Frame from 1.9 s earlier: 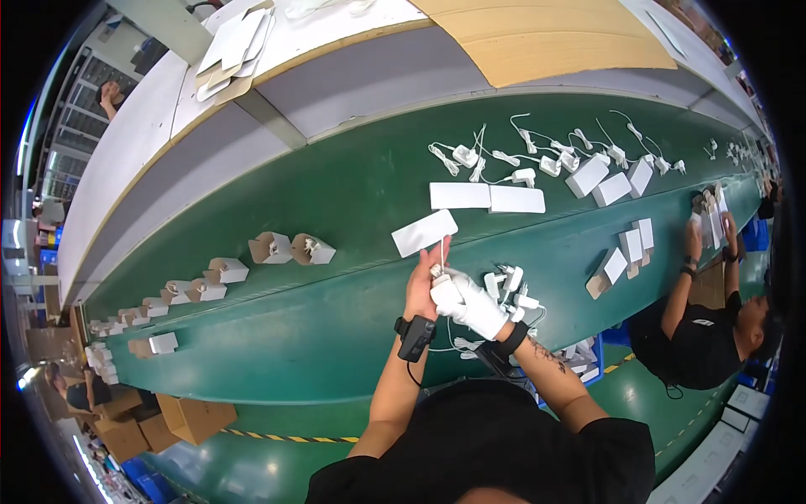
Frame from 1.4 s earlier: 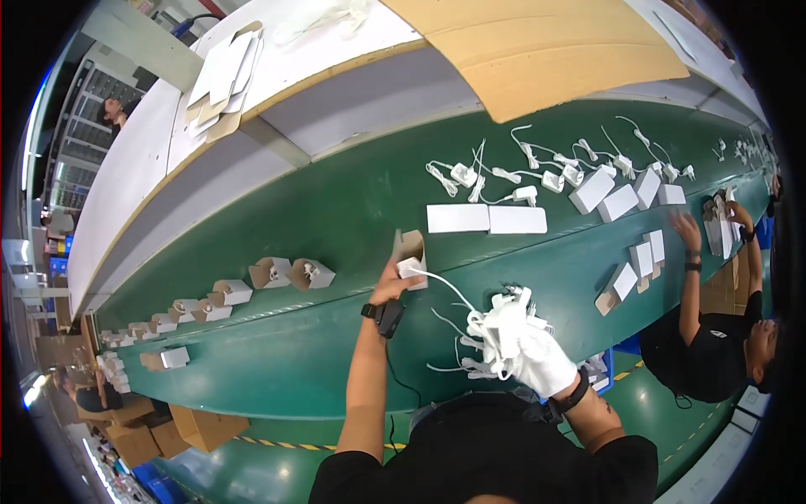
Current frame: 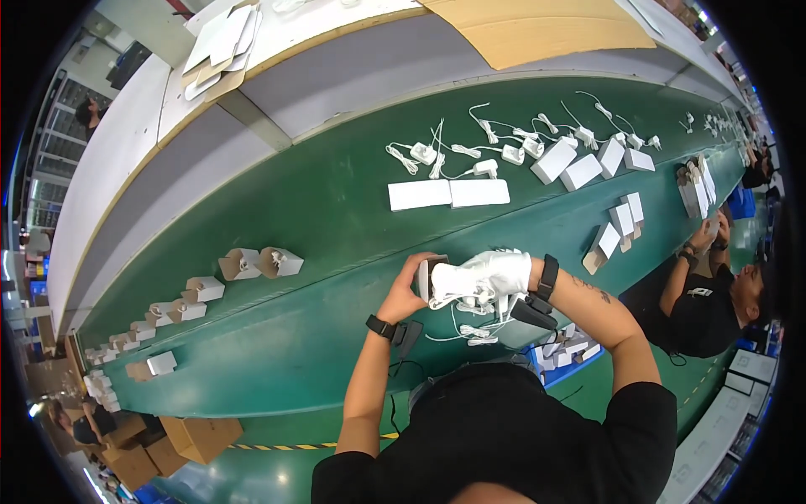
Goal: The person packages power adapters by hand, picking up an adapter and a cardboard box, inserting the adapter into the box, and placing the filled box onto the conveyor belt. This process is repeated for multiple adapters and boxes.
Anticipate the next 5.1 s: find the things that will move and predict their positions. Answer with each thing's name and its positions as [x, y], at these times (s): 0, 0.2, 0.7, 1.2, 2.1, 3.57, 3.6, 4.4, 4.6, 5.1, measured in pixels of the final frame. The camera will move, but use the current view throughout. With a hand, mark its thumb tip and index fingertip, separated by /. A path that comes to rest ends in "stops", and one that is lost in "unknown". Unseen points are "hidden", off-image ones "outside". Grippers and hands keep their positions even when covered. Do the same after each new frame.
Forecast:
white power adapter with cord: [453, 280] [456, 271] [430, 262] [386, 263] [228, 291] stops
small white cardboard box: [429, 278] [432, 283] [421, 276] [390, 270] [235, 292] stops
white power adapter with cord: [423, 154] [423, 154] [423, 154] [423, 154] [382, 159] [400, 164] [398, 171] [422, 315] [412, 285] [420, 370]
small white cardboard box: [419, 194] [419, 194] [419, 194] [419, 194] [419, 194] [419, 194] [419, 194] [419, 194] [331, 218] [352, 299]
left hand: [446, 304]/[434, 254] [444, 306]/[431, 258] [438, 300]/[424, 260] [429, 290]/[411, 261] [392, 276]/[378, 261] [314, 359]/[331, 350] [339, 346]/[363, 336] [383, 259]/[368, 228] [352, 237]/[331, 202] [385, 300]/[375, 255]
right hand: [460, 275]/[449, 283] [461, 273]/[451, 271] [443, 274]/[442, 264] [425, 288]/[423, 282] [397, 178]/[407, 174] [386, 178]/[381, 163] [371, 189]/[366, 171] [431, 287]/[432, 268] [462, 283]/[457, 258] [460, 313]/[463, 270]

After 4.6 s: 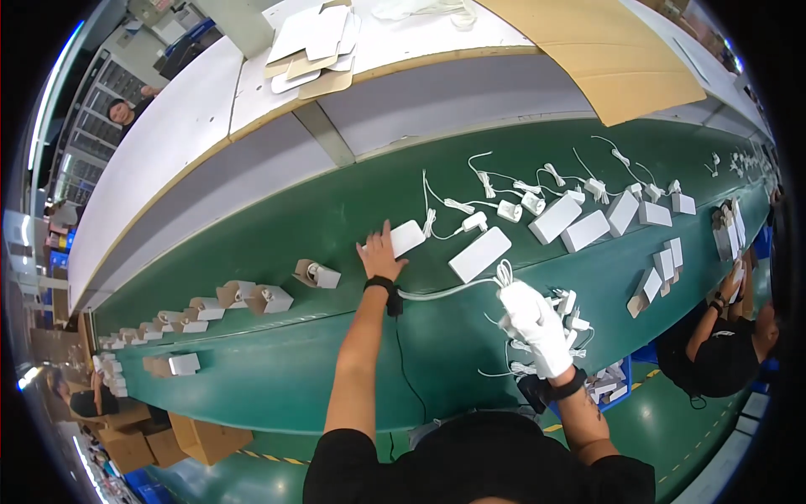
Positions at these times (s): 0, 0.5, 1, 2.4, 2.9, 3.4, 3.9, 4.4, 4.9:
white power adapter with cord: [516, 300] [518, 337] [507, 351] [347, 288] stops
small white cardboard box: [399, 239] [425, 302] [489, 348] [348, 292] stops
white power adapter with cord: [475, 222] [475, 222] [475, 222] [507, 333] [507, 356] [468, 328] [502, 336] [475, 320] [467, 350]
small white cardboard box: [480, 255] [480, 255] [480, 255] [480, 255] [480, 255] [480, 255] [391, 278] [435, 313] [456, 335]
left hand: [404, 260]/[387, 224] [436, 323]/[428, 279] [486, 363]/[487, 307] [424, 261]/[466, 258] [436, 301]/[457, 294] [442, 297]/[464, 289] [407, 276]/[369, 274] [439, 318]/[439, 284] [461, 347]/[453, 315]
right hand: [516, 311]/[511, 288] [513, 338]/[518, 299] [494, 342]/[487, 334] [505, 328]/[487, 307] [480, 346]/[482, 335] [452, 331]/[457, 326] [501, 322]/[491, 311] [468, 312]/[454, 313] [463, 328]/[465, 323]

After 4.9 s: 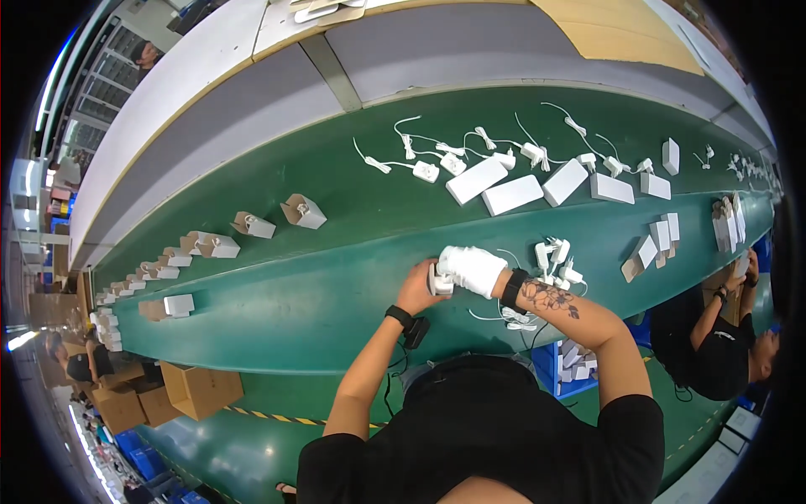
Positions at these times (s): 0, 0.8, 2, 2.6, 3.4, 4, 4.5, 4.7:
white power adapter with cord: [443, 282] [303, 219] [302, 209] stops
small white cardboard box: [440, 281] [308, 223] [254, 231] stops
white power adapter with cord: [426, 171] [405, 183] [506, 243] [529, 236] [509, 263] [479, 278] [405, 258] [309, 221]
small white cardboard box: [476, 180] [476, 180] [453, 185] [452, 220] [436, 256] [446, 275] [400, 260] [310, 227]
left hand: [446, 298]/[439, 264] [340, 220]/[311, 207] [448, 213]/[448, 193] [451, 249]/[450, 200] [439, 284]/[433, 236] [448, 304]/[448, 251] [422, 276]/[408, 237] [343, 232]/[318, 217]
right hand: [447, 275]/[450, 270] [407, 195]/[413, 178] [491, 268]/[492, 238] [542, 237]/[508, 233] [509, 263]/[506, 262] [479, 284]/[471, 272] [420, 266]/[416, 252] [378, 203]/[379, 184]

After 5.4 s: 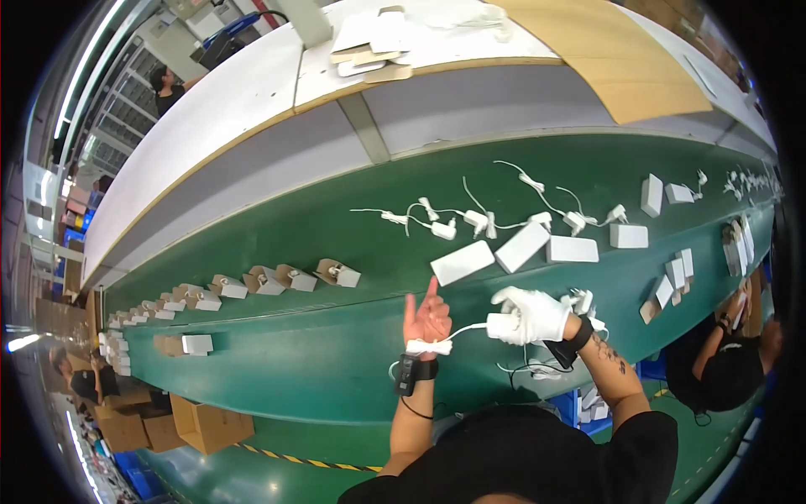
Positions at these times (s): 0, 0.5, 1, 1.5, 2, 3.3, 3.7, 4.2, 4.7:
white power adapter with cord: [504, 326] [589, 343] [528, 354] [511, 302] [497, 276] [308, 270] stops
small white cardboard box: [462, 262] [462, 262] [462, 262] [437, 263] [424, 276] [298, 270] stops
white power adapter with cord: [443, 229] [443, 229] [443, 229] [443, 229] [443, 229] [377, 256] [472, 310] [482, 314] [521, 308]
small white cardboard box: [523, 246] [523, 246] [523, 246] [523, 246] [523, 246] [523, 246] [523, 246] [523, 246] [428, 276]
left hand: [407, 297]/[432, 286] [454, 325]/[465, 338] [475, 325]/[495, 324] [451, 282]/[439, 263] [438, 298]/[424, 258] [361, 316]/[335, 311] [387, 293]/[409, 283] [459, 286]/[475, 276] [436, 305]/[431, 267]
right hand: [495, 331]/[498, 308] [550, 317]/[539, 324] [507, 348]/[504, 333] [496, 319]/[502, 296] [506, 311]/[514, 276] [384, 259]/[390, 249] [471, 321]/[466, 305] [471, 324]/[470, 305] [542, 308]/[508, 317]

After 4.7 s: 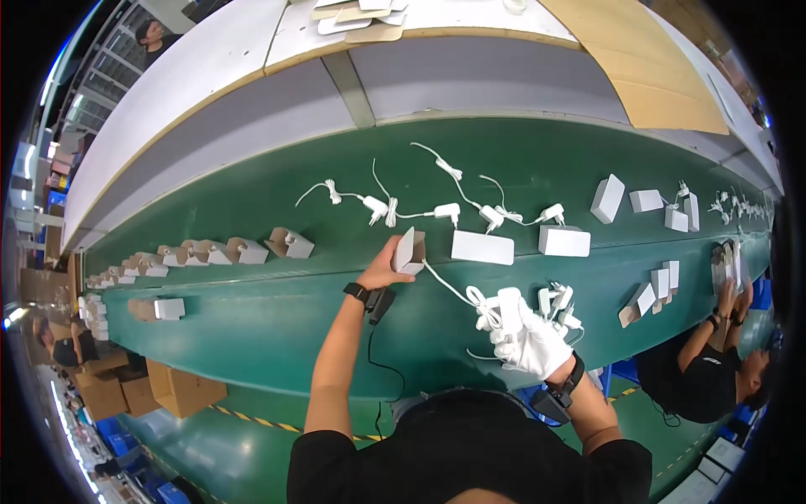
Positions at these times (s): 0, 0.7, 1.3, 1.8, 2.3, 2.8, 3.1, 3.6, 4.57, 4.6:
white power adapter with cord: [508, 310] [420, 294] [306, 246] stops
small white cardboard box: [409, 252] [412, 287] [307, 249] stops
white power adapter with cord: [375, 207] [375, 207] [367, 211] [480, 313] [500, 289] [525, 305] [485, 299] [464, 292] [347, 243] [347, 243]
small white cardboard box: [482, 248] [482, 248] [482, 248] [482, 248] [482, 248] [437, 259] [451, 289] [451, 291] [346, 248] [346, 248]
white power adapter with cord: [447, 212] [447, 212] [447, 212] [447, 212] [447, 212] [447, 212] [447, 212] [447, 212] [381, 237] [384, 232]
left hand: [415, 280]/[412, 240] [433, 312]/[429, 268] [347, 292]/[323, 285] [425, 269]/[448, 254] [462, 272]/[455, 240] [432, 285]/[435, 241] [447, 318]/[455, 271] [460, 317]/[455, 269] [376, 312]/[358, 298] [385, 310]/[379, 297]
right hand: [524, 302]/[488, 305] [431, 297]/[428, 292] [370, 224]/[364, 215] [471, 326]/[466, 311] [486, 294]/[483, 284] [513, 311]/[506, 309] [475, 308]/[469, 301] [466, 297]/[461, 288] [396, 236]/[398, 223] [399, 237]/[398, 222]

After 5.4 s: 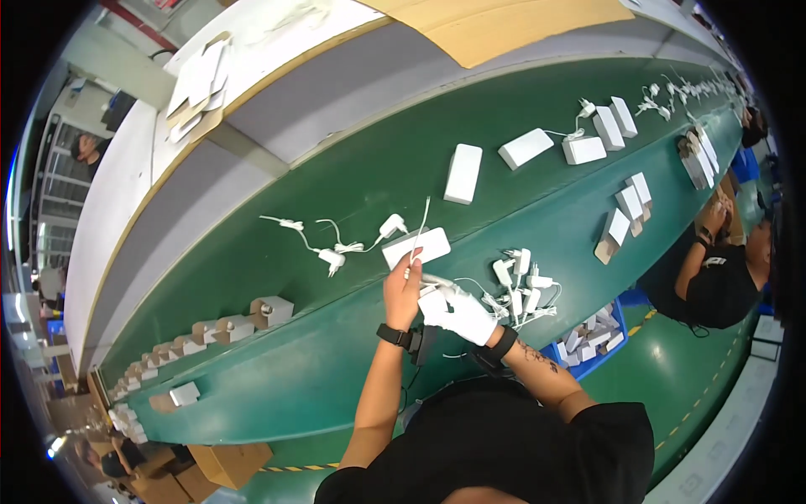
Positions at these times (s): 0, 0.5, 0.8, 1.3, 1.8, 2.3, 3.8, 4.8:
white power adapter with cord: [435, 302] [485, 286] [503, 339] [441, 342] [385, 328] [351, 332] [255, 314] [255, 314]
small white cardboard box: [417, 248] [417, 250] [404, 274] [405, 350] [370, 337] [344, 337] [259, 316] [259, 316]
white power adapter with cord: [331, 258] [331, 258] [331, 258] [331, 258] [331, 258] [331, 258] [389, 288] [470, 267]
small white cardboard box: [463, 173] [463, 173] [463, 173] [463, 173] [463, 173] [463, 173] [463, 173] [395, 247]
left hand: [415, 259]/[419, 252] [416, 264]/[407, 237] [415, 291]/[403, 252] [423, 341]/[416, 288] [411, 327]/[391, 294] [386, 322]/[359, 301] [381, 259]/[393, 244] [393, 273]/[391, 242]
right hand: [427, 313]/[423, 289] [492, 287]/[478, 280] [531, 318]/[495, 310] [439, 326]/[436, 306] [407, 318]/[405, 307] [381, 312]/[382, 309] [409, 297]/[405, 271] [481, 284]/[464, 284]

